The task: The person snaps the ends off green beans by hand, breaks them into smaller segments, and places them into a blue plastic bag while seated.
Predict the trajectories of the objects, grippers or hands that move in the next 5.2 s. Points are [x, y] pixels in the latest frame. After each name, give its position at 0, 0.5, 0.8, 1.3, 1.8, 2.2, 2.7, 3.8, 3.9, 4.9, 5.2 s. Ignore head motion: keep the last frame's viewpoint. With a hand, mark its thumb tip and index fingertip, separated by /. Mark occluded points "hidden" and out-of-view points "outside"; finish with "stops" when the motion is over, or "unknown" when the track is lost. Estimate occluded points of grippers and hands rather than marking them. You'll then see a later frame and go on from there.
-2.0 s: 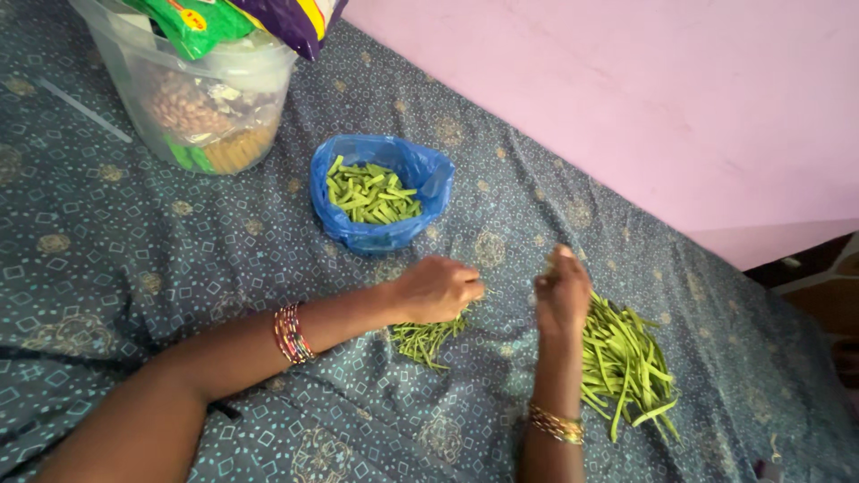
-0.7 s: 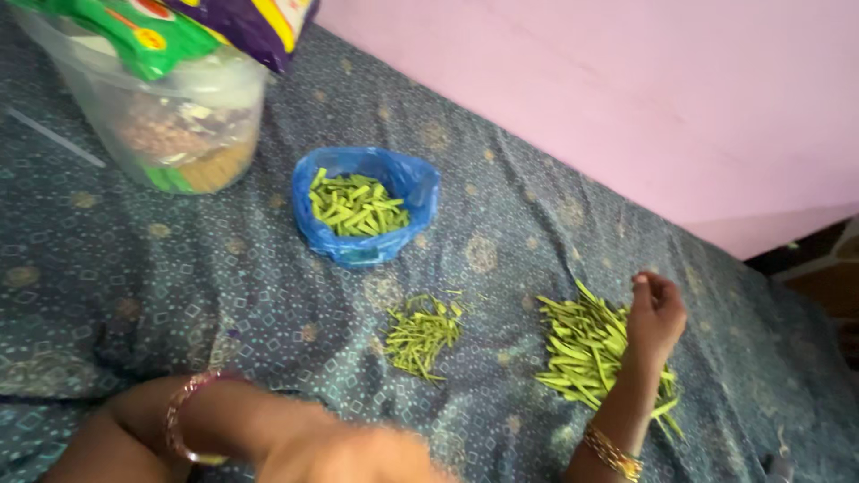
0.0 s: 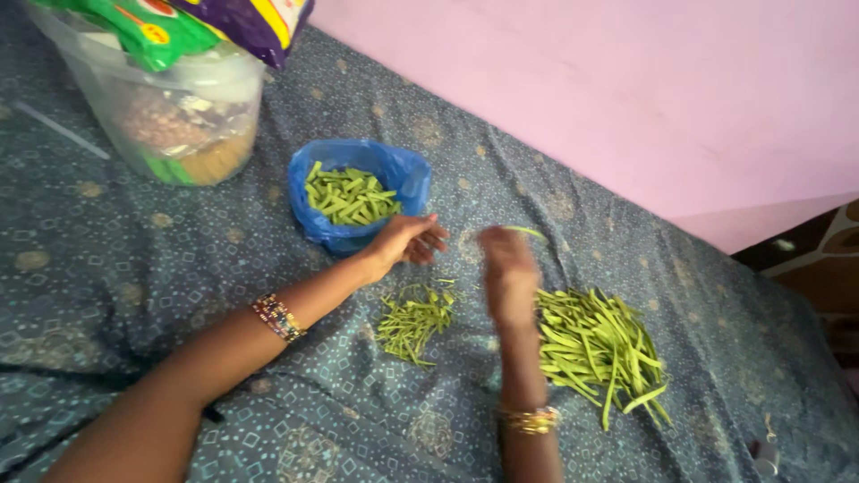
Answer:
green bean: [523, 232] [435, 243] [436, 246] [448, 248] [448, 248] [447, 256] [422, 245] [449, 260] [453, 272] [457, 263] [452, 278]
left hand: [432, 219]/[442, 241] [446, 247]/[455, 256] [444, 252]/[453, 257] [448, 251]/[452, 232] [448, 247]/[448, 241] [450, 254]/[452, 254] [441, 248]/[441, 245] [441, 262]/[450, 256] [440, 269]/[454, 251] [449, 269]/[441, 282] [445, 281]/[438, 285]
right hand: [496, 259]/[483, 242] [476, 242]/[476, 224] [470, 250]/[466, 239] [461, 257]/[463, 252] [460, 257]/[458, 257] [459, 259]/[453, 273] [456, 286]/[460, 280] [504, 257]/[500, 255] [476, 262]/[470, 262] [511, 261]/[507, 256] [452, 281]/[450, 280]

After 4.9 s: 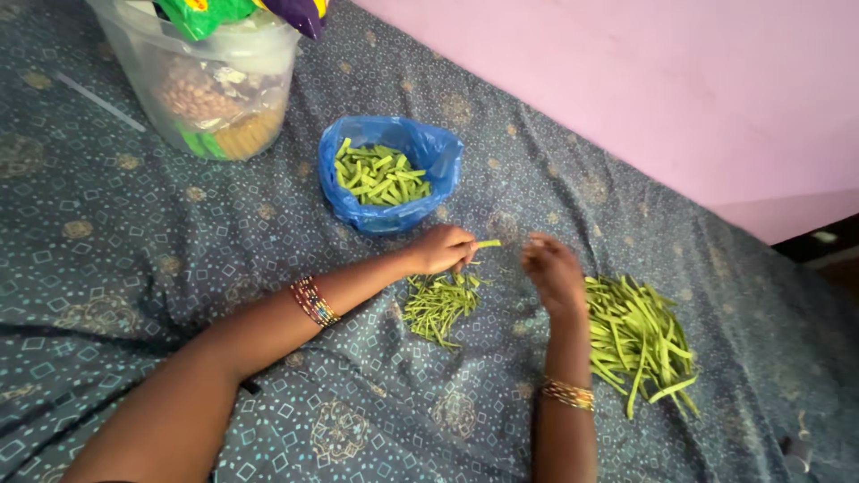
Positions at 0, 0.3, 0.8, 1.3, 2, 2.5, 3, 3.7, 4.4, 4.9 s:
long green bean: [636, 380] [636, 380] [636, 380] [636, 380] [635, 368] [617, 341] [481, 265] [479, 223] [437, 216] [482, 239]
left hand: [475, 250]/[466, 262] [470, 262]/[463, 266] [481, 227]/[486, 245] [449, 228]/[468, 236] [408, 149]/[403, 150] [453, 183]/[452, 185] [493, 246]/[505, 233] [486, 223]/[481, 228] [447, 168]/[444, 171] [459, 249]/[453, 244]
right hand: [538, 244]/[534, 239] [479, 262]/[476, 261] [514, 223]/[508, 226] [464, 229]/[457, 227] [645, 332]/[654, 328] [619, 322]/[625, 307] [525, 245]/[528, 236] [492, 224]/[497, 223] [431, 250]/[444, 243] [504, 245]/[500, 242]

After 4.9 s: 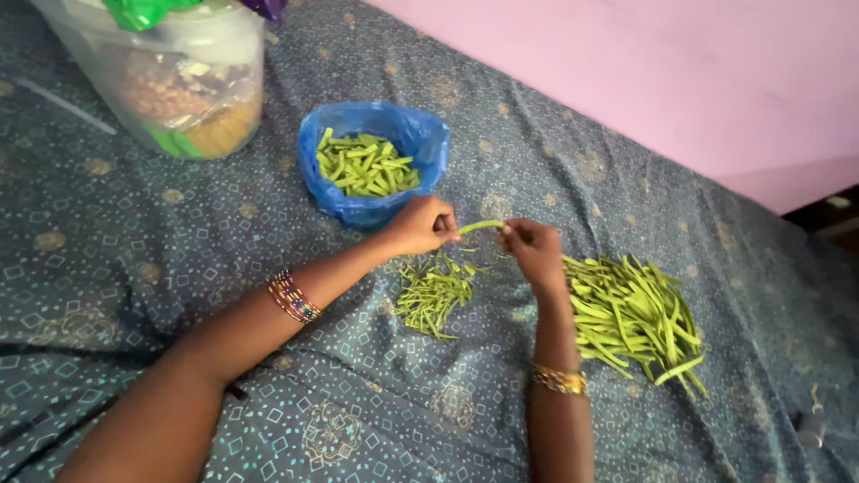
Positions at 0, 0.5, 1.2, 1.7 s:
long green bean: [481, 225] [478, 240] [460, 236] [470, 240]
right hand: [505, 230]/[501, 227] [516, 224]/[507, 222] [478, 241]/[474, 246] [506, 221]/[498, 222]

